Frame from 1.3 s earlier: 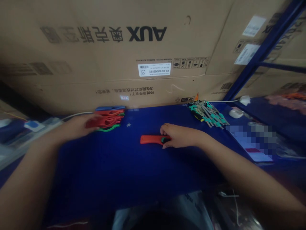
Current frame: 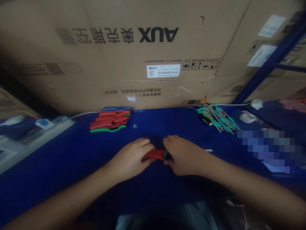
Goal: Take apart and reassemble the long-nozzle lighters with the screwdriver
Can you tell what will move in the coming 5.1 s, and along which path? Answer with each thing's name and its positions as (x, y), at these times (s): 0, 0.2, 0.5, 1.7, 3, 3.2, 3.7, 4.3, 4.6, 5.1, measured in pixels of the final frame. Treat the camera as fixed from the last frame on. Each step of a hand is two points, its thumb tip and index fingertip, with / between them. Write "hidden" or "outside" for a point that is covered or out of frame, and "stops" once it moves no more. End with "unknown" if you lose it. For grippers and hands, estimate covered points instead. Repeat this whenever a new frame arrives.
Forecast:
orange-red lighter shell half: (156, 154) (156, 154) (155, 152) (155, 146) (145, 135) (145, 132) (125, 117) (139, 128) (152, 139) (151, 140)
orange-red lighter shell half: (156, 157) (156, 157) (155, 155) (156, 149) (155, 149) (155, 150) (153, 150) stops
lighter nozzle and wire assembly: (167, 155) (167, 155) (167, 152) (166, 146) (169, 134) (169, 133) (179, 112) (163, 138) (164, 146) (209, 100)
left hand: (153, 158)/(155, 155) (152, 157)/(156, 153) (152, 154)/(156, 150) (154, 149)/(157, 145) (153, 148)/(143, 142) (152, 145)/(147, 137) (143, 131)/(142, 129) (156, 144)/(155, 137) (152, 154)/(153, 136) (151, 155)/(153, 137)
right hand: (168, 162)/(166, 151) (167, 163)/(166, 151) (164, 160)/(166, 150) (164, 152)/(164, 142) (163, 135)/(163, 138) (162, 134)/(162, 136) (177, 111)/(178, 117) (162, 144)/(159, 143) (160, 151)/(157, 146) (199, 103)/(202, 107)

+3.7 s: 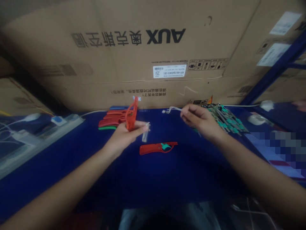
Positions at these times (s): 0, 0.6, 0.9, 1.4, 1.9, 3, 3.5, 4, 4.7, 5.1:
orange-red lighter shell half: (132, 115) (145, 126) (157, 137) (156, 138) (158, 147) (125, 105) (126, 104) (124, 106) stops
orange-red lighter shell half: (157, 148) (157, 148) (158, 148) (158, 146) (158, 150) (125, 108) (126, 106) (124, 108) stops
lighter nozzle and wire assembly: (184, 112) (168, 137) (168, 144) (215, 100) (217, 103) hidden hidden hidden hidden hidden
dark red lighter shell half: (110, 122) (110, 122) (110, 122) (110, 122) (110, 122) (110, 122) (110, 122) (118, 121) (134, 120) (167, 153)
dark red lighter shell half: (110, 125) (110, 125) (110, 125) (110, 125) (110, 125) (110, 125) (110, 125) (119, 124) (135, 124) (167, 156)
left hand: (148, 129)/(147, 128) (160, 142)/(159, 135) (157, 152)/(158, 135) (155, 153)/(157, 136) (153, 152)/(157, 142) (122, 109)/(122, 107) (121, 108)/(122, 105) (124, 125)/(121, 122) (132, 125)/(130, 126) (164, 157)/(165, 149)
right hand: (182, 110)/(183, 117) (166, 142)/(164, 142) (164, 149)/(161, 145) (204, 103)/(207, 107) (210, 106)/(214, 98) (168, 138)/(166, 135) (168, 138)/(166, 135) (168, 138)/(166, 136) (168, 138)/(166, 134) (172, 148)/(166, 145)

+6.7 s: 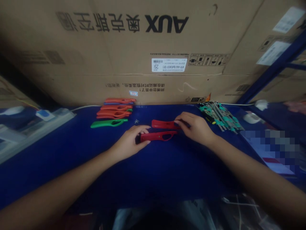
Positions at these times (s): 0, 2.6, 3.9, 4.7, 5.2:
dark red lighter shell half: (165, 125) (152, 132) stops
dark red lighter shell half: (158, 136) (156, 145) (152, 143) stops
lighter nozzle and wire assembly: hidden (210, 102) (169, 136) (168, 142) (168, 144)
left hand: (149, 141)/(151, 128) (145, 149)/(149, 145) (150, 148)/(154, 137) (148, 140)/(150, 138) (148, 142)/(150, 141)
right hand: (177, 122)/(174, 124) (201, 104)/(206, 102) (167, 136)/(164, 139) (169, 143)/(164, 143) (170, 145)/(169, 146)

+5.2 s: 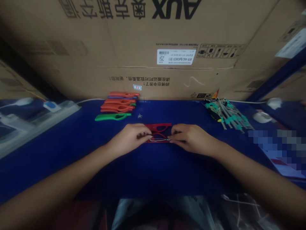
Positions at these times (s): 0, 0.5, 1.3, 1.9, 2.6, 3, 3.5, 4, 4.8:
right hand: (172, 141)/(171, 142) (173, 145)/(176, 149) (167, 144)/(165, 142) (168, 142)/(167, 142) (168, 143)/(166, 142) (168, 144)/(167, 143) (166, 144)/(166, 143) (165, 142)/(164, 141) (167, 140)/(168, 141)

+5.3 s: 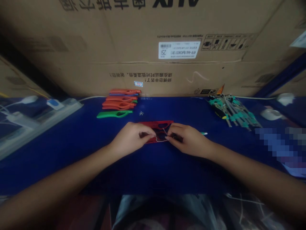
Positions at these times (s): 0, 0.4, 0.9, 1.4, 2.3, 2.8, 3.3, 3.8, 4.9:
dark red lighter shell half: (155, 141) (156, 140) (156, 142) (158, 144) (162, 145) (162, 143) (162, 143) (160, 143) (162, 140)
left hand: (152, 135)/(156, 136) (151, 137)/(156, 135) (155, 139)/(159, 139) (160, 142)/(164, 140) (161, 147)/(163, 145) (160, 147)/(163, 141) (161, 147)/(164, 142) (158, 144)/(164, 139) (157, 143)/(165, 140)
right hand: (169, 138)/(171, 140) (170, 138)/(169, 138) (168, 138)/(165, 137) (168, 138)/(168, 140) (170, 140)/(171, 141) stops

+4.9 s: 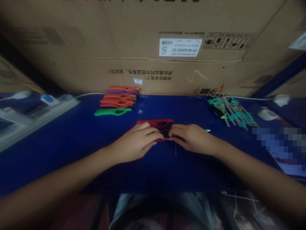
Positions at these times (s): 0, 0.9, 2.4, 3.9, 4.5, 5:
lighter nozzle and wire assembly: (171, 136) (172, 137) (172, 136) (171, 136) (172, 136) (181, 133)
right hand: (172, 139)/(170, 139) (172, 139)/(171, 140) (173, 140)/(171, 139) (174, 139)/(171, 139) (174, 140)/(171, 139) (208, 103)/(206, 96)

